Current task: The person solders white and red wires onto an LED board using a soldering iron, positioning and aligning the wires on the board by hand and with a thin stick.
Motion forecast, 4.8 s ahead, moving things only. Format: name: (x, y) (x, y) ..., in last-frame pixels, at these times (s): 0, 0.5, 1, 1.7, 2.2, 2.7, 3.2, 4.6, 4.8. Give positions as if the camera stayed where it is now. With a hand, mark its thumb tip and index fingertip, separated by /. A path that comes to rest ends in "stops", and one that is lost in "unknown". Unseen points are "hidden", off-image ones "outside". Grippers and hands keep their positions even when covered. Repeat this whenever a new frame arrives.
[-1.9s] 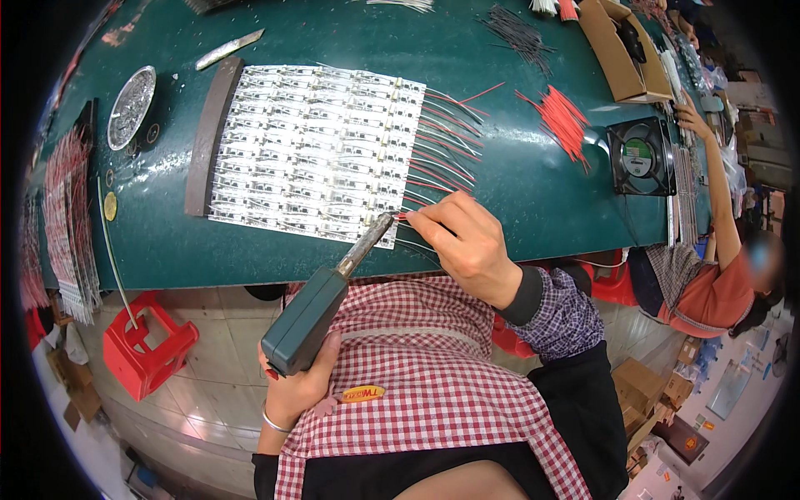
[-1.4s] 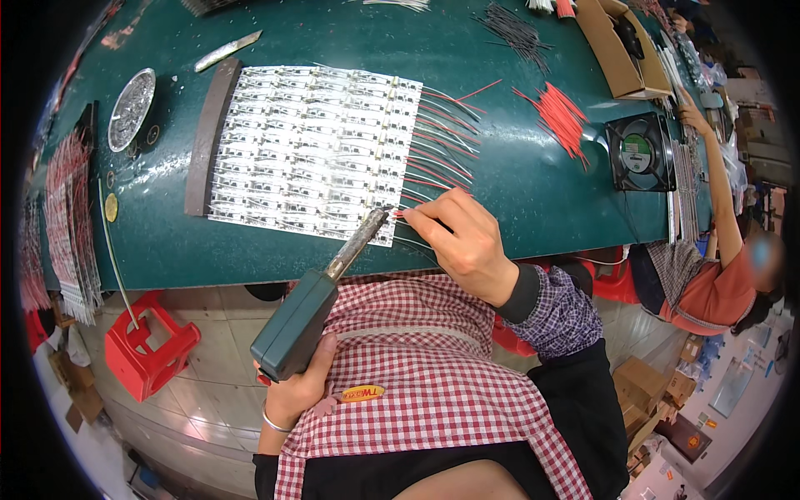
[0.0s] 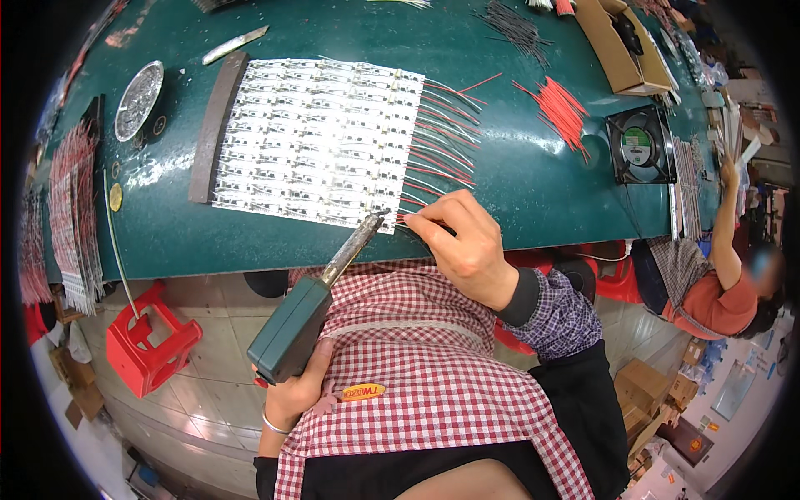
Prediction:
dark green soldering gun: (309, 299) (314, 304) (316, 306) (283, 293) (275, 283) (268, 277) (134, 252) (147, 169) (150, 174)
small bunch of red wires: (402, 220) (400, 233) (398, 231) (434, 189) (421, 153) (461, 176) (557, 131) hidden hidden
left hand: (325, 345)/(319, 330) (328, 348)/(321, 337) (329, 348)/(321, 338) (310, 338)/(291, 306) (301, 327)/(277, 296) (296, 322)/(271, 290) (172, 278)/(166, 253) (157, 189)/(151, 223) (159, 190)/(153, 198)
right hand: (426, 234)/(415, 217) (426, 248)/(414, 236) (426, 243)/(409, 234) (451, 195)/(446, 186) (431, 154)/(436, 149) (470, 176)/(478, 171) (555, 147)/(563, 144) (602, 289)/(609, 287) outside

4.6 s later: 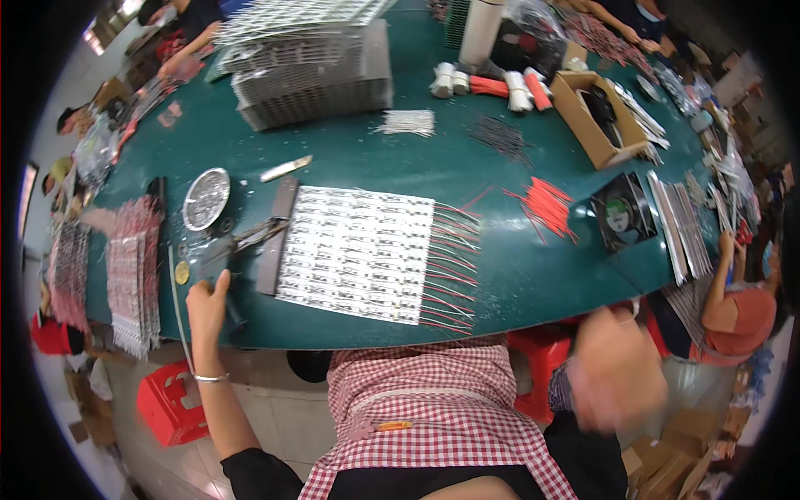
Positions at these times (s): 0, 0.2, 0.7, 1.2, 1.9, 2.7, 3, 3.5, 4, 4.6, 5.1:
left hand: (224, 273)/(216, 299) (234, 276)/(227, 281) (187, 300)/(174, 294) (200, 311)/(190, 308) (199, 307)/(190, 304) (193, 311)/(184, 308) (199, 306)/(189, 303) (192, 305)/(185, 303) (194, 309)/(188, 307) stops
right hand: (604, 348)/(609, 345) outside outside outside outside outside outside outside outside outside outside

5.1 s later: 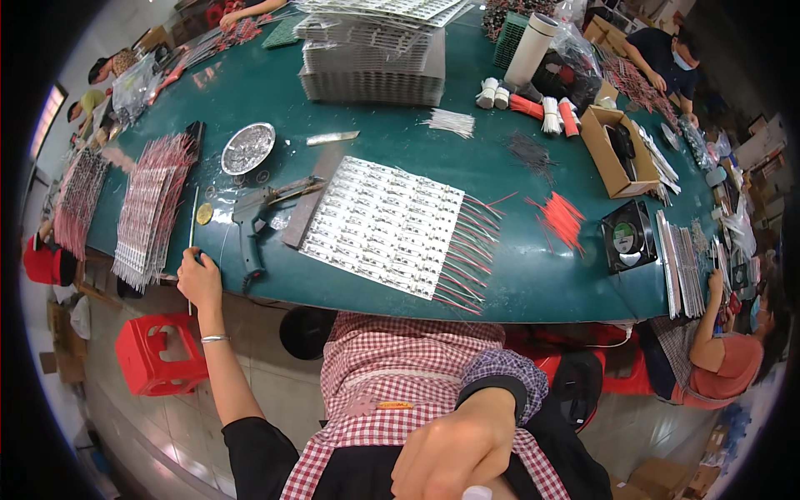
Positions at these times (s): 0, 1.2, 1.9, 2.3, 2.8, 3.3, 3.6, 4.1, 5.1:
thin pale stick: (191, 247) (325, 324) (363, 342) (359, 341) (369, 320) (388, 267) (403, 236) (402, 246) (419, 242)
left hand: (201, 255)/(194, 250) (309, 371)/(308, 356) (335, 391)/(338, 375) (335, 390)/(337, 370) (344, 377)/(345, 357) (367, 319)/(366, 316) (380, 290)/(379, 286) (377, 304)/(375, 286) (399, 299)/(399, 285)
right hand: outside (497, 414)/(446, 421) (437, 280)/(435, 264) (435, 283)/(431, 266) (433, 287)/(429, 269) (430, 291)/(428, 269) (431, 296)/(427, 272) (452, 206)/(438, 179) (451, 211)/(445, 191)

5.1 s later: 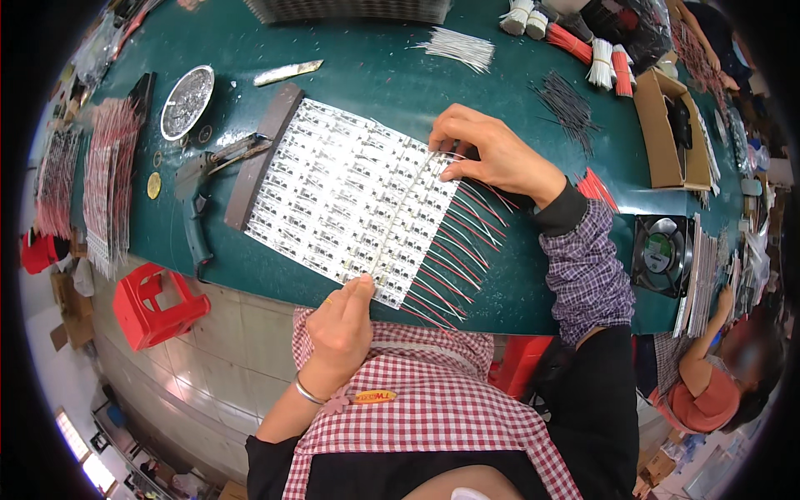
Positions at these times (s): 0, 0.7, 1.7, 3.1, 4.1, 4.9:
dark green soldering gun: (194, 176) (194, 176) (194, 176) (194, 176) (202, 180) (134, 191)
thin pale stick: (399, 212) (422, 221) (413, 229) (317, 175) stops
left hand: (368, 289)/(367, 277) (374, 310)/(384, 269) (375, 313)/(381, 258) (216, 223)/(207, 203) (209, 219)/(184, 202) (154, 248)/(160, 200)
right hand: (443, 178)/(436, 150) (480, 176)/(466, 160) (417, 206)/(414, 194) (468, 65)/(465, 62) (451, 117)/(454, 119) (455, 123)/(457, 120)

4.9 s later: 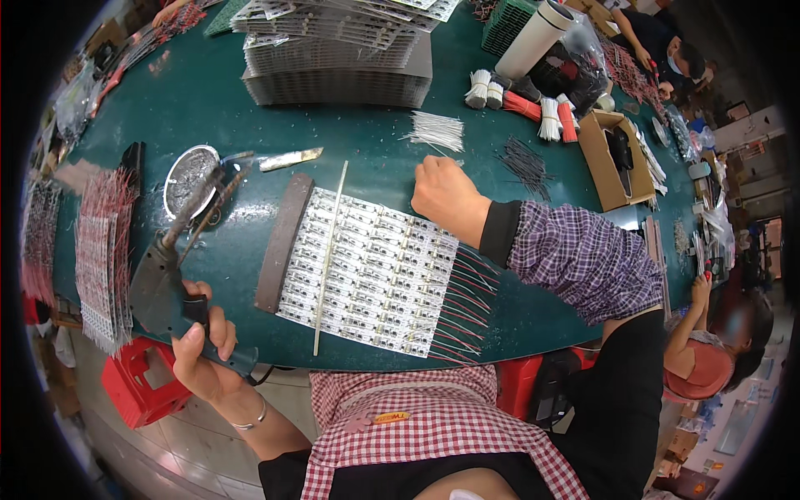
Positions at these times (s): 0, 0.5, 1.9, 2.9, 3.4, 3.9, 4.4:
dark green soldering gun: (160, 272) (133, 311) (375, 276) (378, 274) (373, 278) (366, 287) (373, 290)
left hand: (195, 330)/(189, 282) (187, 367)/(153, 309) (381, 317)/(369, 305) (382, 317)/(370, 303) (381, 323)/(371, 311) (375, 334)/(364, 324) (375, 334)/(367, 321)
right hand: (438, 195)/(439, 192) (442, 200)/(440, 196) (453, 251)/(441, 228) (452, 245)/(443, 226) (452, 244)/(443, 226) (452, 253)/(443, 232) (451, 255)/(441, 235)

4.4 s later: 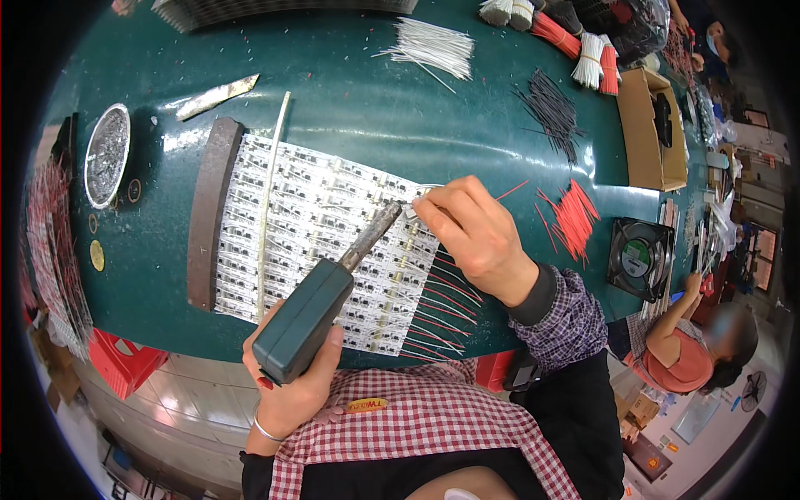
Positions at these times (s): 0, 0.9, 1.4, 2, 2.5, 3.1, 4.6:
dark green soldering gun: (326, 284) (310, 295) (320, 301) (328, 305) (314, 310) (314, 316) (310, 328)
small bunch of white wires: (411, 210) (411, 225) (407, 226) (408, 224) (409, 223) (402, 241) (398, 259)
left hand: (333, 334)/(322, 316) (323, 343)/(307, 315) (329, 346)/(316, 327) (333, 347)/(324, 335) (328, 354)/(309, 328) (326, 357)/(313, 339) (324, 368)/(309, 350)
right hand: (438, 226)/(426, 200) (437, 243)/(425, 217) (434, 243)/(421, 219) (433, 243)/(423, 218) (432, 242)/(421, 219) (428, 258)/(414, 232) (427, 270)/(410, 251)

